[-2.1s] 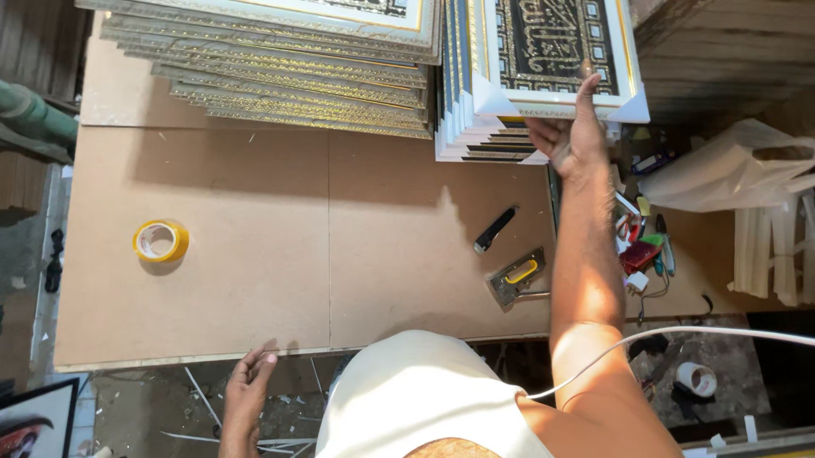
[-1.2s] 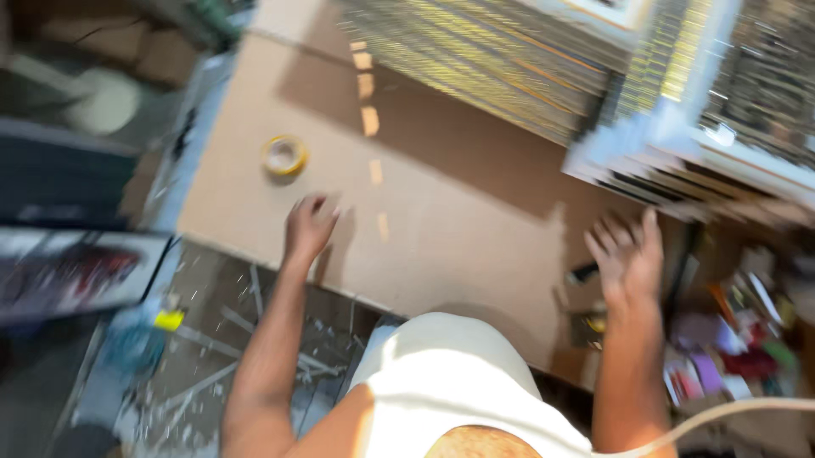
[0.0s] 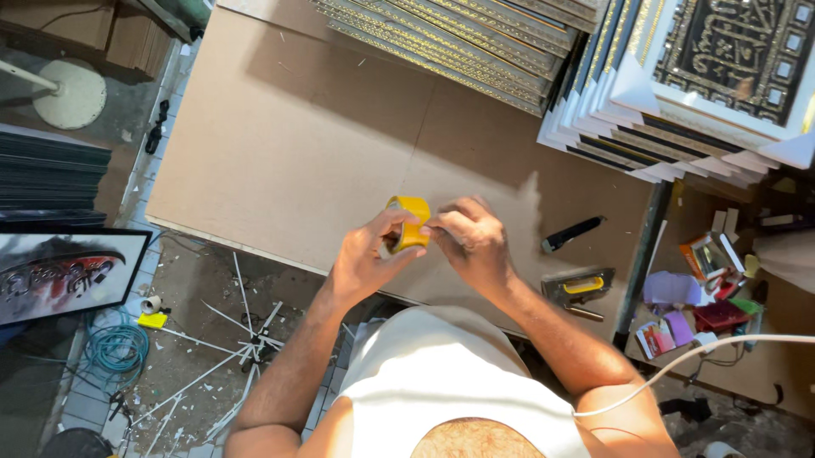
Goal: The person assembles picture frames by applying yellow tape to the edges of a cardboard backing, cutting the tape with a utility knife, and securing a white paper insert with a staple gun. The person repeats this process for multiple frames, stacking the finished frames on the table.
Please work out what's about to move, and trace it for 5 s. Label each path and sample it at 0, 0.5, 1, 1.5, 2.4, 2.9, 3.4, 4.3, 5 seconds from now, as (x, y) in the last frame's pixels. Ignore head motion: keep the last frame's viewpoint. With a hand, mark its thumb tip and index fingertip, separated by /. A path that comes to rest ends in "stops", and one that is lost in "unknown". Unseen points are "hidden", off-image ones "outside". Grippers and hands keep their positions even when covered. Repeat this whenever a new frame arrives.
yellow tape roll: (406, 223) (387, 306) (355, 414) (360, 444) (349, 399) (358, 382) (376, 329) (400, 354) (395, 353)
gold-edged calligraphy frame with brown backing: outside outside outside (432, 23) (353, 131) (305, 267) (301, 263) (315, 264) (315, 264)
left hand: (422, 249)/(412, 216) (396, 303)/(397, 294) (351, 393)/(346, 394) (353, 418)/(350, 423) (321, 396)/(326, 393) (336, 375)/(340, 372) (371, 335)/(366, 331) (408, 349)/(403, 345) (392, 341)/(396, 344)
right hand: (428, 233)/(432, 221) (519, 129)/(521, 113) outside (482, 92)/(466, 97) (440, 205)/(453, 166) (418, 263)/(388, 259) (415, 290)/(387, 276) (441, 239)/(449, 238) (425, 239)/(431, 234)

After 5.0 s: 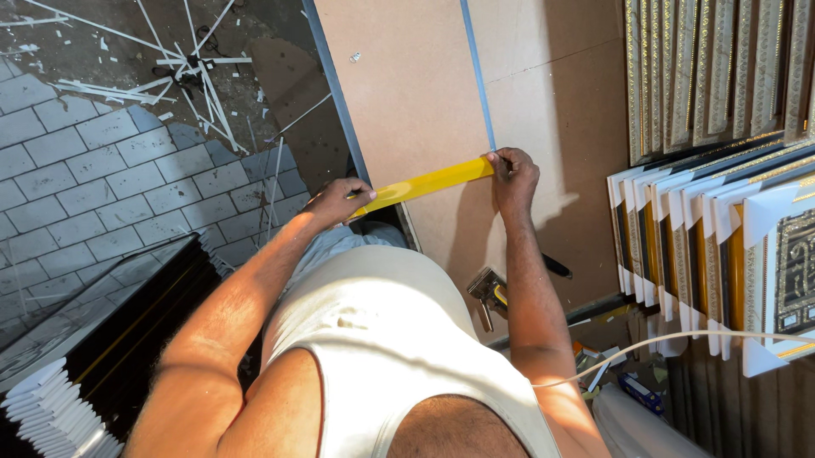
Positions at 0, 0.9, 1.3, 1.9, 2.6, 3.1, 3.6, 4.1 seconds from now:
yellow tape roll: (353, 206) (360, 206) (368, 205) (363, 193) (363, 195) (333, 178) (385, 134) (372, 145)
black utility knife: (555, 266) (555, 266) (546, 253) (437, 196) (388, 202) (527, 185) (524, 195) (524, 195)
left hand: (375, 195)/(370, 200) (379, 193)/(374, 199) (385, 192)/(381, 196) (384, 183)/(372, 189) (379, 180)/(377, 181) (353, 181)/(341, 159) (422, 183)/(414, 141) (393, 189)/(398, 162)
right hand: (490, 155)/(497, 157) (390, 233)/(392, 188) (558, 212)/(583, 215) (433, 205)/(440, 187) (392, 217)/(391, 183) (518, 187)/(546, 174) (426, 172)/(411, 160) (493, 156)/(471, 137)

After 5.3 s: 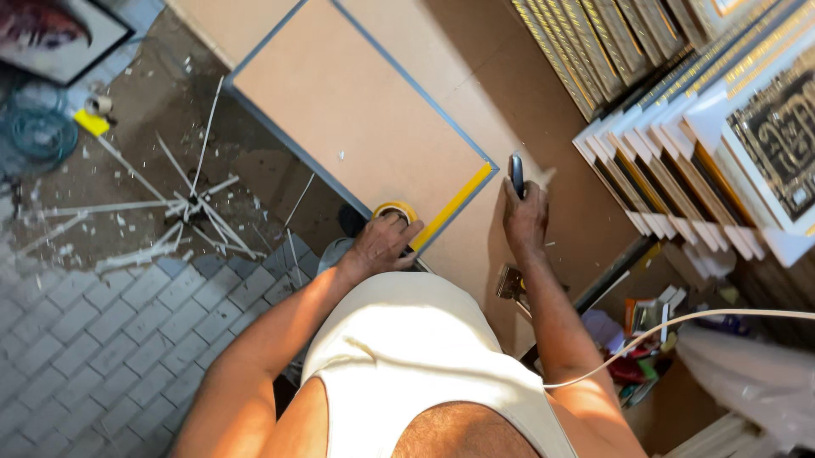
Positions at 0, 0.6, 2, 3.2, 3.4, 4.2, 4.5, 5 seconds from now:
yellow tape roll: (395, 219) (426, 217) (234, 93) (251, 118) (250, 115) (260, 117) (256, 116) (266, 120)
gold-edged calligraphy frame with brown backing: (360, 123) (401, 144) stops
black utility knife: (517, 178) (554, 212) (554, 212) (554, 212) (554, 212) (547, 214) (480, 201) (284, 145)
left hand: (412, 253)/(420, 223) (426, 226)/(446, 211) (266, 112)/(259, 113) (283, 124)/(282, 126) (285, 127)/(280, 127) (282, 125)/(274, 121) (283, 127)/(275, 124) (279, 117)/(283, 121)
right hand: (507, 195)/(504, 176) (432, 220)/(451, 207) (451, 266)/(454, 270) (251, 164)/(287, 126) (309, 196)/(346, 171) (540, 209)/(556, 207) (470, 195)/(469, 196) (263, 137)/(283, 133)

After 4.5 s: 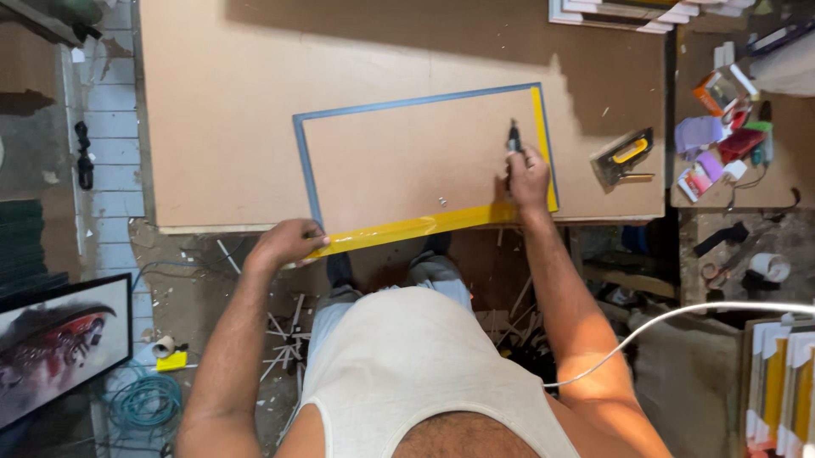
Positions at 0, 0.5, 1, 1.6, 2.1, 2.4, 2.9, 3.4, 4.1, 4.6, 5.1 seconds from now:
yellow tape roll: (303, 254) (312, 250) (306, 252) (290, 221) (305, 217) (309, 220) (311, 223) (310, 224) (277, 236) (294, 248) (304, 272)
black utility knife: (514, 145) (339, 253) (349, 291) (395, 148) stops
left hand: (328, 242)/(318, 245) (321, 238)/(323, 237) (313, 240)/(318, 242) (324, 238)/(305, 215) (339, 246)/(327, 224) (334, 248)/(331, 229) (337, 246)/(333, 226) (337, 246)/(328, 225) (305, 234)/(279, 219) (310, 242)/(288, 228) (311, 260)/(301, 256)
right hand: (510, 150)/(507, 151) (329, 264)/(337, 247) (328, 296)/(337, 289) (343, 243)/(324, 226) (434, 230)/(418, 215) (531, 206)/(510, 193) (398, 236)/(378, 221) (505, 213)/(491, 195) (501, 237)/(505, 223) (300, 234)/(300, 225) (301, 158)/(305, 155)

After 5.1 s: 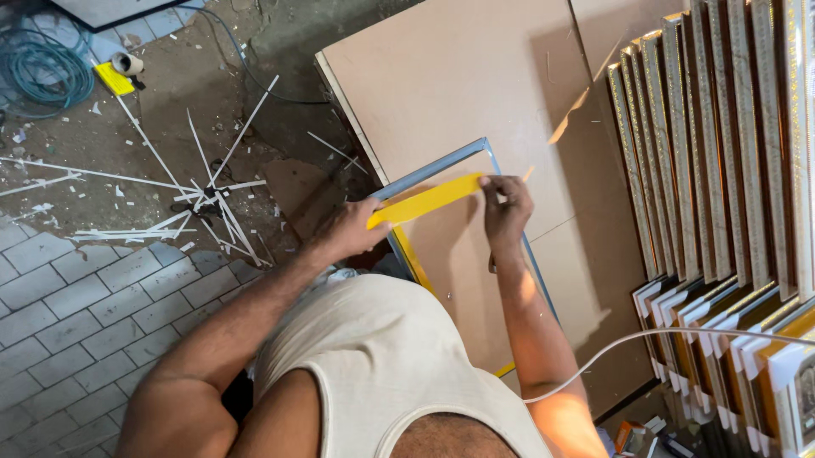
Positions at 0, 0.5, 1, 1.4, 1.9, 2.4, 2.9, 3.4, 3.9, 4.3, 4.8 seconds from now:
yellow tape roll: (371, 221) (356, 220) (386, 204) (397, 217) (357, 225) (356, 219) (339, 196) (357, 200) (363, 204) (363, 208) (359, 214)
left hand: (387, 225)/(381, 210) (371, 222)/(366, 219) (403, 207)/(398, 207) (418, 221)/(415, 215) (374, 230)/(371, 216) (371, 221)/(369, 210) (373, 201)/(361, 192) (379, 199)/(368, 185) (379, 205)/(373, 202) stops
right hand: (481, 179)/(486, 181) (496, 161)/(495, 168) (442, 206)/(419, 213) (459, 188)/(436, 187) (495, 183)/(494, 180) (495, 181)/(504, 169) (499, 159)/(504, 151) (501, 146)/(502, 148) (485, 149)/(485, 151) (481, 147)/(483, 150) (481, 150)/(502, 139)

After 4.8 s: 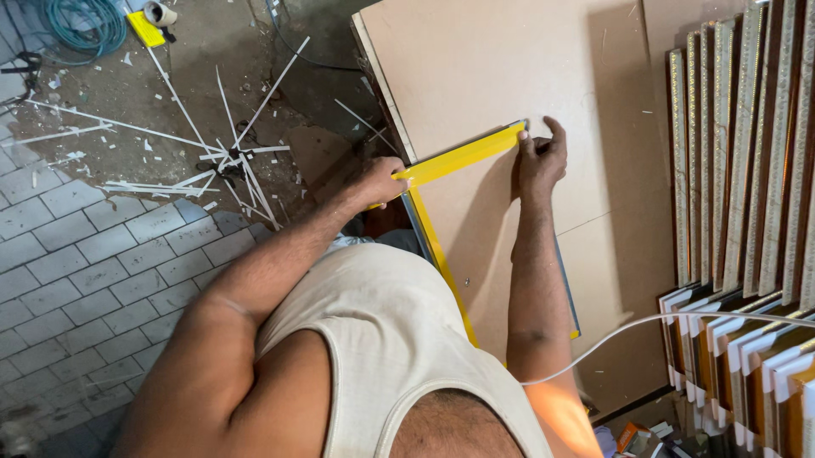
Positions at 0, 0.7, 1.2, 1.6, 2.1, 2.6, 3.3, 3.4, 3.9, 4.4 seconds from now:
yellow tape roll: (386, 191) (391, 192) (388, 196) (386, 193) (378, 159) (397, 165) (413, 166) (432, 164) (566, 277) (547, 189)
black utility knife: hidden (545, 218) (429, 213) (423, 210) (519, 236) (504, 231) stops
left hand: (409, 181)/(402, 178) (417, 185)/(406, 185) (414, 185)/(409, 185) (414, 185)/(408, 185) (397, 173)/(386, 146) (419, 182)/(408, 159) (426, 178)/(421, 148) (449, 180)/(447, 156) (567, 300)/(577, 284) (546, 203)/(553, 191)
right hand: (522, 133)/(546, 122) (520, 213)/(565, 211) (425, 218)/(433, 200) (420, 215)/(427, 204) (474, 207)/(481, 195) (492, 158)/(486, 143) (422, 208)/(443, 174) (457, 210)/(480, 182) (573, 302)/(574, 302) (588, 357)/(585, 358)

